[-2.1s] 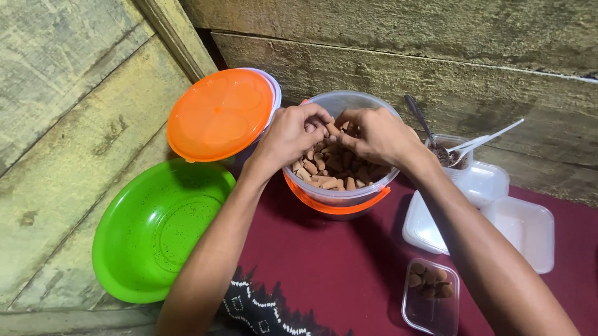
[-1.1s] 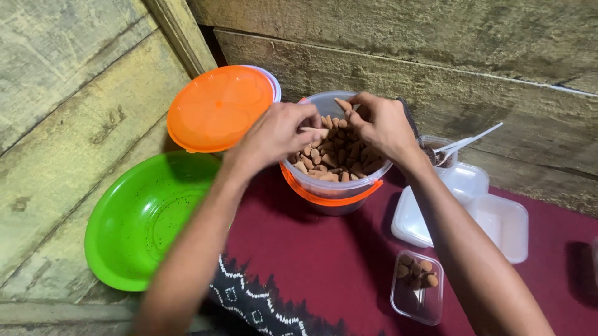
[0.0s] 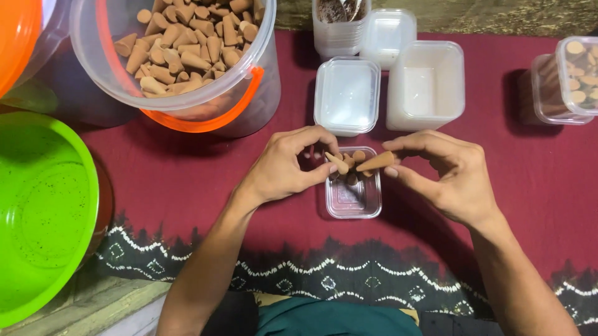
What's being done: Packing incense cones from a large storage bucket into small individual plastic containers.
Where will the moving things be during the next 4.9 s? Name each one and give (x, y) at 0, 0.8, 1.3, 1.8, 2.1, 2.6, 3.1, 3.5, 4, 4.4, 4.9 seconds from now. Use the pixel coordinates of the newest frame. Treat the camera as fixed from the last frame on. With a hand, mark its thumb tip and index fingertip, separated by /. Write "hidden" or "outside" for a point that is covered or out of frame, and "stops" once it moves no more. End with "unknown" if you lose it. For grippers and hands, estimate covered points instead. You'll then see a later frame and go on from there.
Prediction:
pale tan incense cone: (337, 163) (326, 167) (329, 167) (323, 158) (321, 154) (321, 154) (322, 154) (322, 154) (327, 172) (325, 168) (334, 178)
brown incense cone: (377, 162) (357, 181) (363, 187) (349, 188) (343, 188) hidden hidden hidden hidden hidden hidden
left hand: (333, 166)/(334, 157) (328, 168)/(320, 157) (325, 167)/(323, 158) (322, 156)/(316, 154) (319, 151)/(314, 149) (317, 151)/(314, 149) (319, 150)/(314, 148) (319, 152)/(314, 150) (323, 171)/(321, 170) (313, 171)/(325, 162) (332, 183)/(336, 174)
right hand: (388, 169)/(388, 148) (358, 194)/(357, 172) (362, 195)/(351, 174) (348, 198)/(354, 186) (350, 200)/(346, 187) (348, 196)/(344, 185) (350, 192)/(349, 179) (352, 191)/(348, 178) (352, 189)/(353, 174) stops

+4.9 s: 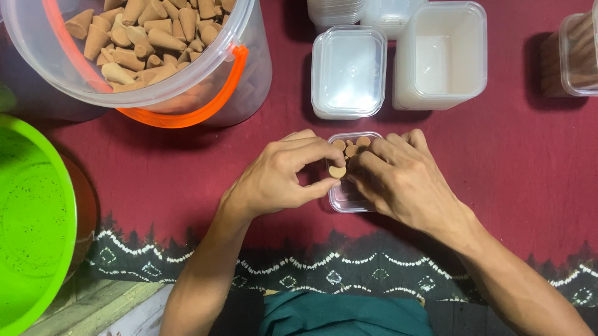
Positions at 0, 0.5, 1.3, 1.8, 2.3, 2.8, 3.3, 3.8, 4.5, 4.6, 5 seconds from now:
brown incense cone: hidden hidden hidden hidden (373, 165) (375, 175) (357, 177) hidden hidden hidden hidden
left hand: (335, 176)/(340, 166) (337, 173)/(342, 167) (335, 171)/(345, 168) (336, 172)/(330, 165) (340, 177)/(331, 164) (330, 170)/(337, 167) (331, 169)/(335, 177) stops
right hand: (356, 177)/(361, 165) (355, 176)/(359, 164) (356, 176)/(359, 166) (353, 193)/(356, 180) (381, 165)/(364, 157) (374, 187)/(367, 173) (360, 190)/(362, 173) (351, 182)/(353, 167) (352, 180)/(350, 163) (351, 180)/(351, 160) (355, 178)/(358, 167)

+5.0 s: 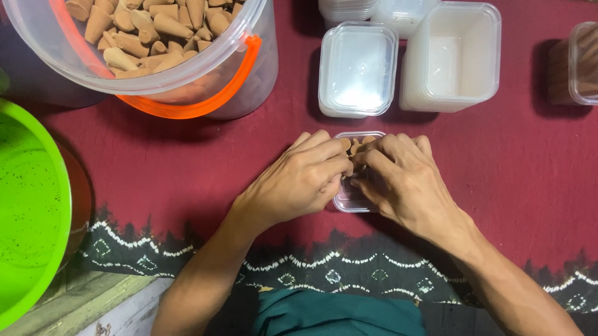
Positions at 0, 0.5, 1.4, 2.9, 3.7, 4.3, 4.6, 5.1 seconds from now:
brown incense cone: hidden hidden hidden hidden hidden (336, 126) (352, 151) (355, 160)
brown incense cone: hidden hidden hidden hidden outside (401, 120) (405, 163) (395, 170)
left hand: (334, 169)/(339, 175) (338, 164)/(345, 167) (337, 143)/(338, 136) outside outside (336, 141)/(333, 115) (348, 157)/(361, 141) (353, 166)/(348, 155)
right hand: (360, 177)/(363, 166) (359, 178)/(367, 166) (441, 144)/(443, 128) outside outside (397, 142)/(396, 97) (407, 177)/(395, 159) (396, 179)/(405, 165)

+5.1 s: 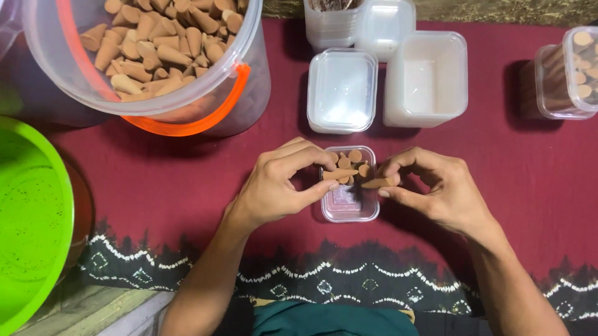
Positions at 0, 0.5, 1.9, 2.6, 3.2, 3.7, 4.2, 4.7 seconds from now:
brown incense cone: (339, 174) (340, 178) (350, 184) hidden hidden hidden hidden hidden
brown incense cone: (378, 183) (385, 178) (364, 186) hidden hidden hidden hidden hidden
left hand: (337, 179)/(331, 169) (343, 181)/(343, 172) (351, 186)/(347, 183) (353, 191)/(356, 189) (353, 183)/(358, 188) (351, 181)/(357, 187) (353, 187)/(348, 194) (362, 189)/(354, 195)
right hand: (380, 192)/(388, 177) (381, 192)/(379, 172) (376, 200)/(362, 181) (366, 193)/(379, 191) (368, 191)/(370, 179) (367, 199)/(373, 186) stops

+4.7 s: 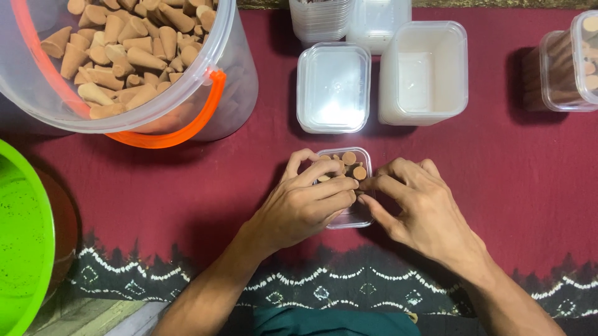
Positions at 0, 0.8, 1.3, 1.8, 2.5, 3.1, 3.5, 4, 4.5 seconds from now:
left hand: (356, 194)/(347, 201) (345, 186)/(346, 200) (344, 189)/(349, 188) stops

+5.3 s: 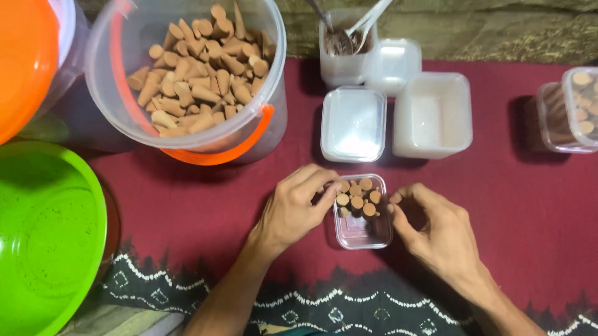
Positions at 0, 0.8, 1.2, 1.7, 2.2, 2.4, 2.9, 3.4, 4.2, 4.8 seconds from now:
brown incense cone: hidden hidden hidden hidden hidden hidden hidden hidden (284, 176) (355, 206)
brown incense cone: hidden hidden hidden hidden hidden hidden hidden hidden (324, 142) (384, 216)
left hand: (337, 184)/(338, 182) (199, 176)/(204, 170) (149, 24)/(156, 31) (183, 68)/(184, 67) (166, 75)/(173, 73) (169, 84)/(178, 88) (188, 84)/(185, 84) (174, 63)/(173, 65) (280, 180)/(287, 167) (355, 211)/(362, 197)
right hand: (394, 209)/(396, 204) (376, 187)/(378, 174) (210, 42)/(206, 29) (254, 52)/(242, 30) (233, 76)/(238, 63) (229, 81)/(238, 69) (230, 68)/(237, 49) (204, 40)/(211, 29) (318, 152)/(315, 139) (389, 223)/(385, 213)

